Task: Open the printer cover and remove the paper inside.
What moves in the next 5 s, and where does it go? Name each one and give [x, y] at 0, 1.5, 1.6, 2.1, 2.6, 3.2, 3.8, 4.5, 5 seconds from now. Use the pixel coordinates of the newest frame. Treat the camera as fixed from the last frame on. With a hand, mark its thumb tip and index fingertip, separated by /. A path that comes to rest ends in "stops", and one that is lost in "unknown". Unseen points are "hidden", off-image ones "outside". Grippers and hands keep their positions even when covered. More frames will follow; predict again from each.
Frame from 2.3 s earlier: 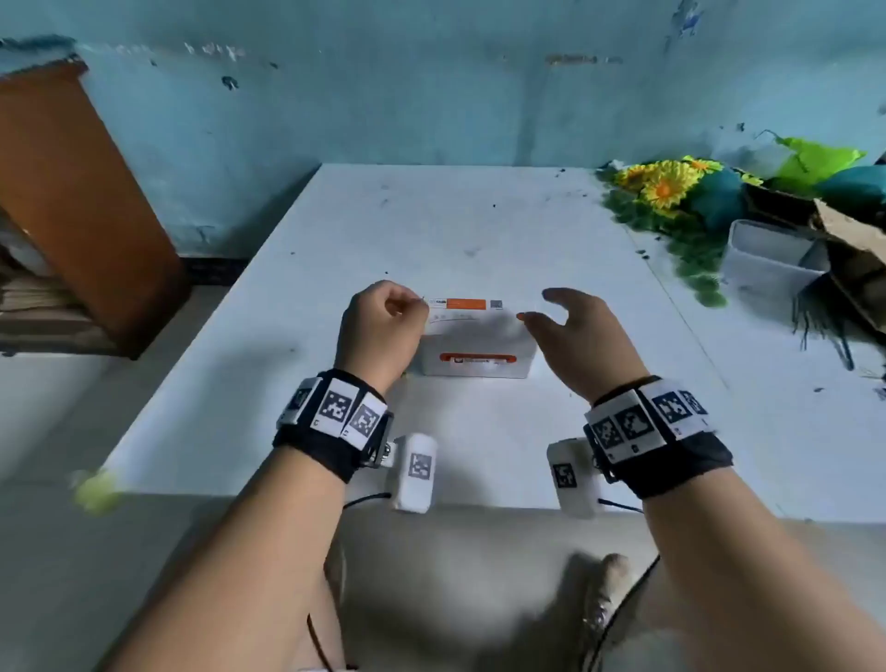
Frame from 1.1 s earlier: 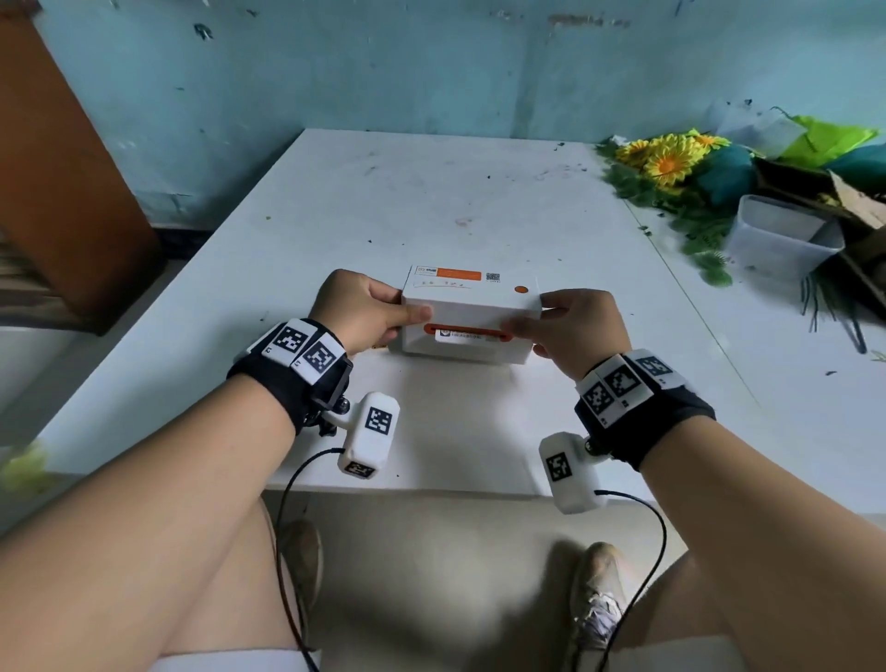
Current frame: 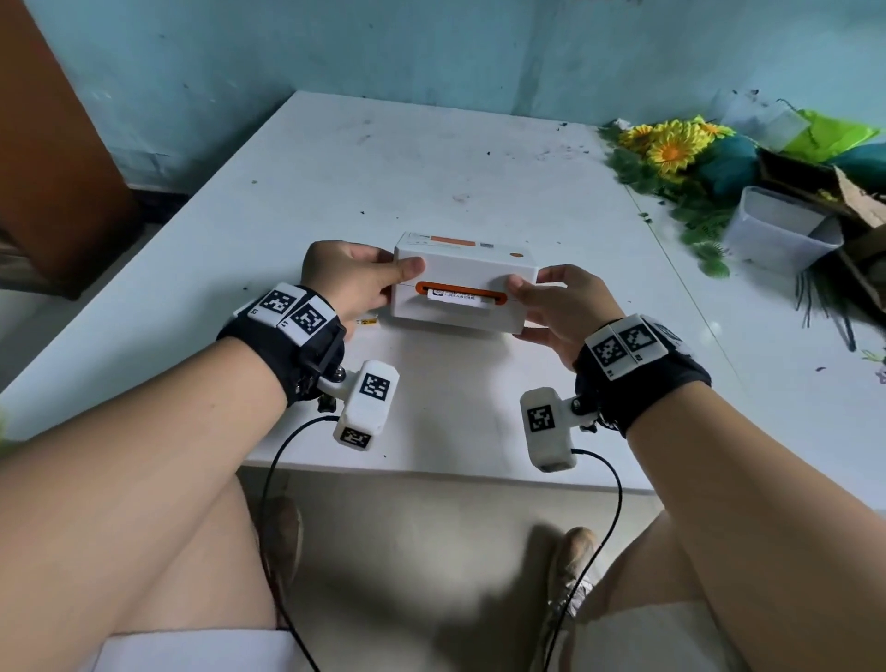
white and orange label printer: [462, 284] [464, 295] [465, 294] [466, 281] [468, 270] [472, 265] [471, 261] [469, 262] [471, 269]
printed shipping label: [460, 298] [460, 298] [460, 298] [460, 298] [460, 298] [460, 298] [453, 287] [451, 276] [464, 279]
left hand: [431, 261]/[401, 263] [405, 224]/[395, 261] [392, 222]/[392, 258] [415, 275]/[391, 247] [417, 291]/[406, 281] [427, 246]/[425, 239] [421, 243]/[423, 241] [414, 231]/[398, 238] [406, 215]/[402, 246]
right hand: [504, 283]/[530, 283] [517, 260]/[531, 280] [516, 253]/[532, 277] [527, 246]/[522, 255] [543, 221]/[532, 235] [519, 257]/[523, 254] [455, 328]/[456, 296] [478, 289]/[461, 295] [488, 273]/[476, 285]

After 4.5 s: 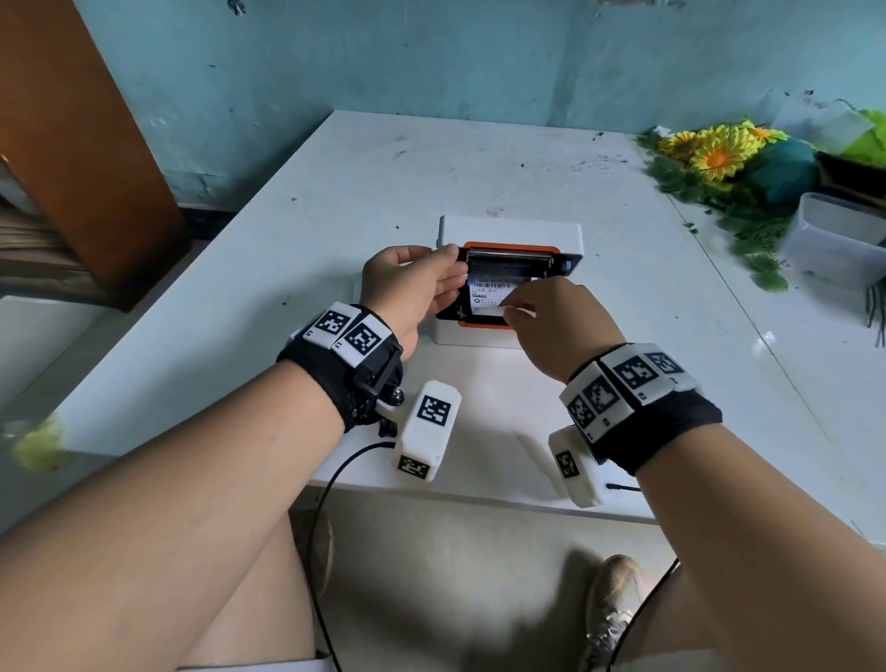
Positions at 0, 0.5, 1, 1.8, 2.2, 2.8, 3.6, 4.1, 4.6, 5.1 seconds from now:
white and orange label printer: [507, 277] [508, 285] [503, 298] [505, 297] [506, 296] [512, 298] [516, 290] [492, 297] stops
printed shipping label: [491, 294] [506, 297] [566, 222] [555, 222] [569, 236] [554, 242] [564, 224] [492, 247] [514, 233] [604, 299]
left hand: [450, 247]/[434, 253] [443, 230]/[438, 261] [433, 231]/[438, 269] [446, 242]/[445, 262] [451, 244]/[451, 260] [457, 257]/[462, 266] [459, 245]/[453, 236] [462, 252]/[447, 228] [482, 263]/[470, 229] [514, 273]/[520, 257]
right hand: [516, 305]/[497, 310] [527, 289]/[514, 301] [614, 223]/[598, 239] [579, 242]/[572, 259] [603, 259]/[590, 266] [589, 266]/[587, 282] [600, 245]/[597, 240] [510, 279]/[485, 257] [533, 257]/[585, 214] [633, 312]/[648, 269]

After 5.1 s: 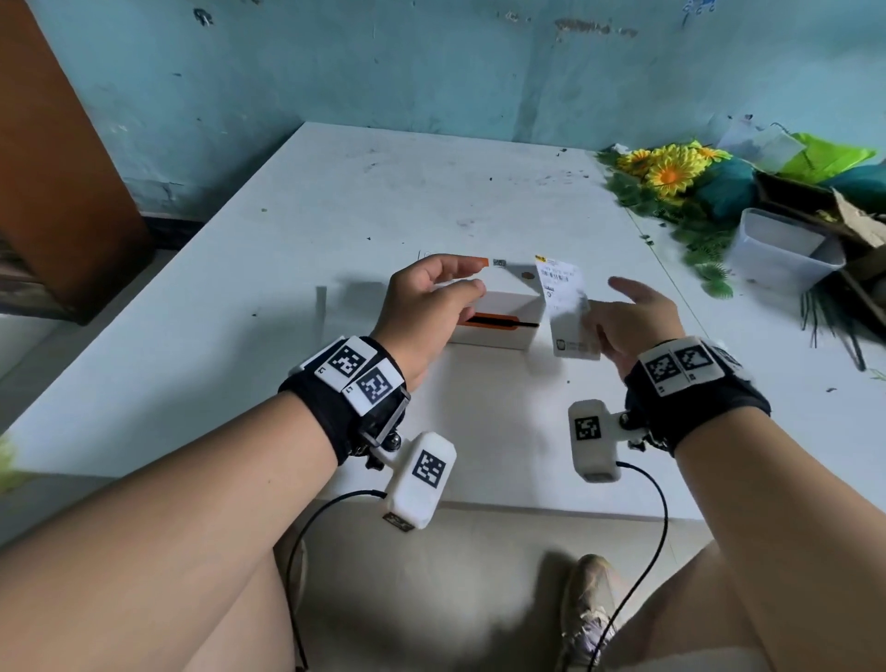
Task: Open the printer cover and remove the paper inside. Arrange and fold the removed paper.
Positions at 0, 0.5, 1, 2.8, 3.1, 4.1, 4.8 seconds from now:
white and orange label printer: [493, 308] [480, 301] [477, 288] [468, 304] [474, 312] stops
printed shipping label: [566, 308] [552, 355] stops
stack of white fanfold label paper: [352, 312] [352, 312] [352, 312] [352, 312] [352, 312] [362, 362] [369, 349]
left hand: [480, 284]/[486, 269] [413, 268]/[411, 255] [400, 261]/[411, 278] [414, 276]/[414, 277] [425, 281]/[431, 282] [388, 338]/[361, 323] [375, 345]/[372, 312]
right hand: [593, 320]/[607, 279] [591, 300]/[623, 287] [438, 283]/[421, 290] [519, 294]/[522, 292] [520, 308]/[519, 289] [370, 383]/[372, 373] [360, 385]/[369, 367]

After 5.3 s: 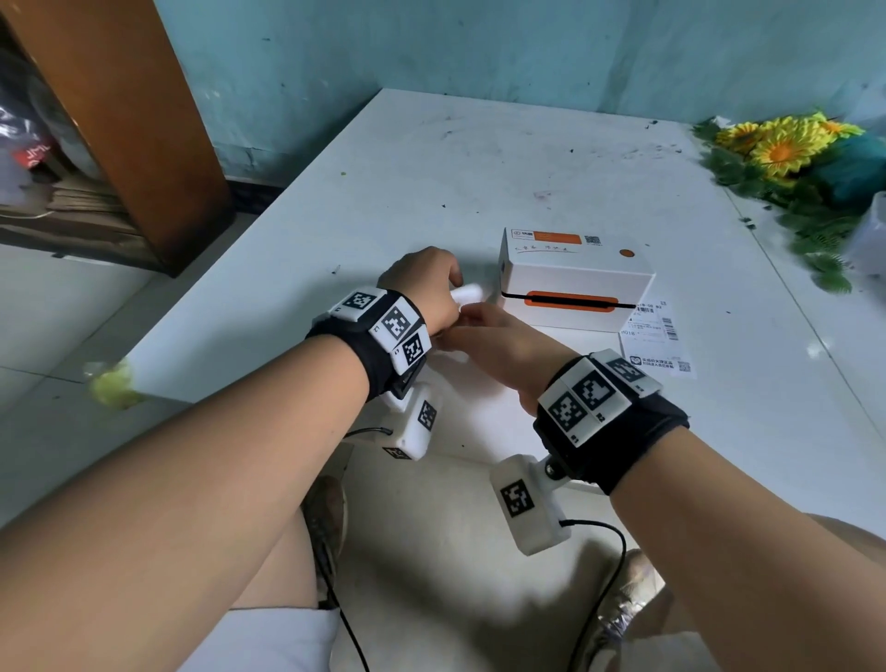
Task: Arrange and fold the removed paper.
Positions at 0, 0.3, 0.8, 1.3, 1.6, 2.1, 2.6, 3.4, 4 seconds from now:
stack of white fanfold label paper: [464, 296] [456, 279] [461, 283] [457, 286] [462, 278] [454, 285] [461, 260] [462, 272] [474, 256]
left hand: [452, 305]/[458, 282] [460, 294]/[448, 258] [452, 277]/[429, 241] [458, 272]/[414, 251] [451, 242]/[414, 252] [437, 350]/[415, 299] [420, 265]/[414, 257] [457, 265]/[455, 271] [463, 259]/[458, 259]
right hand: [448, 344]/[444, 335] [443, 338]/[455, 313] [484, 304]/[483, 289] [487, 315]/[489, 299] [495, 303]/[494, 292] [500, 277]/[496, 272] [506, 261]/[495, 258] [480, 293]/[485, 289] [603, 254]/[640, 280]

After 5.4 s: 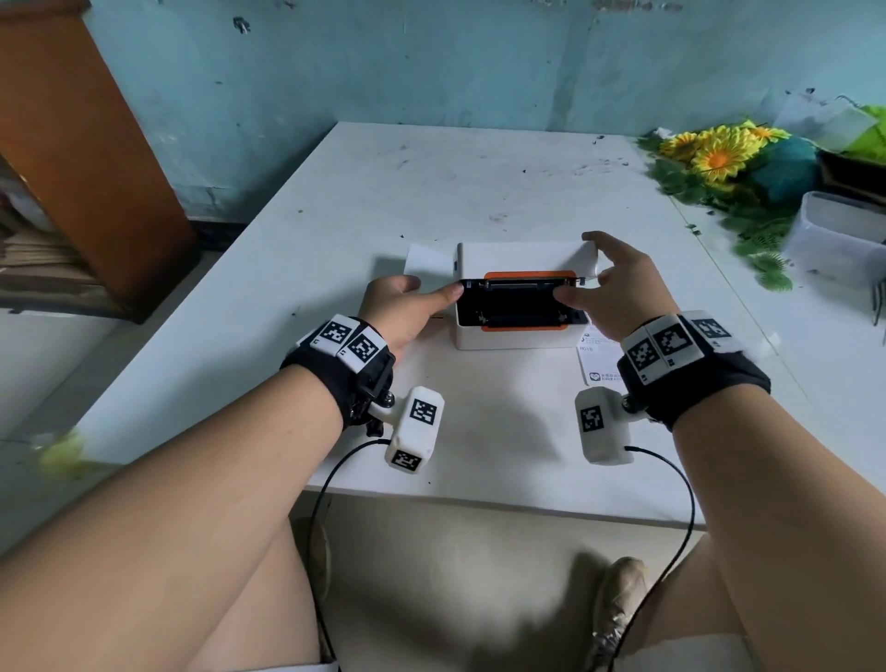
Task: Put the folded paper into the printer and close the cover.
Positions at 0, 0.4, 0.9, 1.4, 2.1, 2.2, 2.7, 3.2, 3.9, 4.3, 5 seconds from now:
white and orange label printer: [521, 296] [521, 293] [512, 302] [513, 325] [485, 329] [485, 329] [485, 333] [482, 333] [483, 338] stops
stack of white fanfold label paper: [431, 269] [432, 266] [431, 278] [429, 283] [432, 247] [433, 245] [447, 250] [442, 250] stops
left hand: [459, 282]/[414, 280] [472, 271]/[436, 293] [426, 259]/[425, 278] [420, 255]/[421, 271] [412, 244]/[456, 278] [410, 246]/[455, 278] [413, 250]/[456, 299] [413, 255]/[456, 306] [438, 250]/[465, 295] [437, 256]/[458, 299] [435, 269]/[456, 308]
right hand: [559, 284]/[586, 230] [562, 287]/[582, 242] [551, 281]/[582, 254] [566, 292]/[568, 271] [528, 277]/[519, 274] [526, 279]/[529, 281] [508, 270]/[497, 283] [504, 269]/[493, 285] [504, 282]/[488, 289] [505, 283]/[489, 294] [527, 271]/[495, 285]

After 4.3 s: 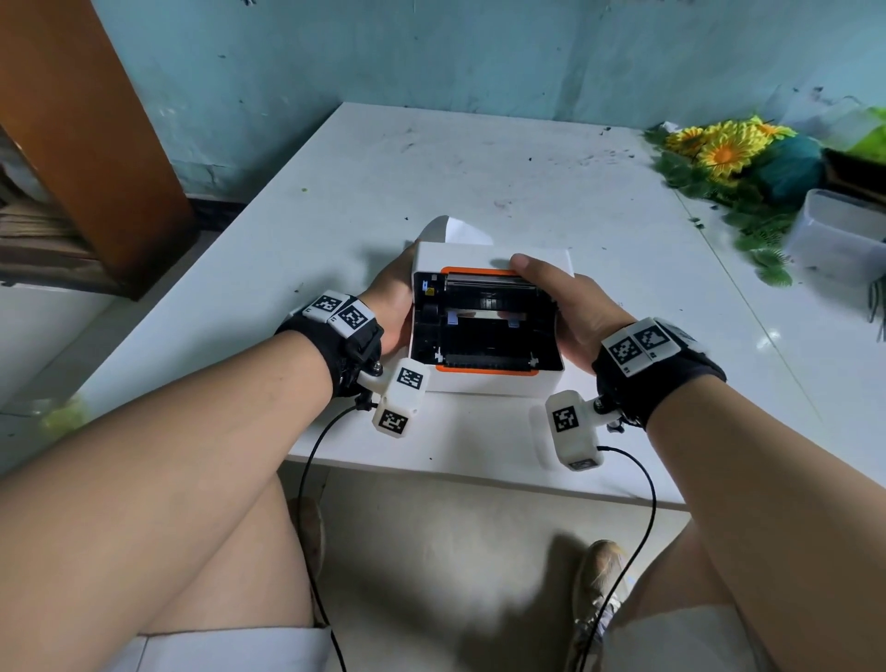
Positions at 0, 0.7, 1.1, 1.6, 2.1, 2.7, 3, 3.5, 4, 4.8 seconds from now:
left hand: [444, 235]/[462, 281] [441, 249]/[461, 289] [449, 254]/[455, 286] [428, 247]/[451, 279] [427, 250]/[447, 277] [433, 249]/[445, 283] [430, 254]/[439, 282] stops
right hand: [512, 263]/[494, 276] [534, 252]/[501, 267] [524, 257]/[501, 271] [525, 252]/[502, 273] stops

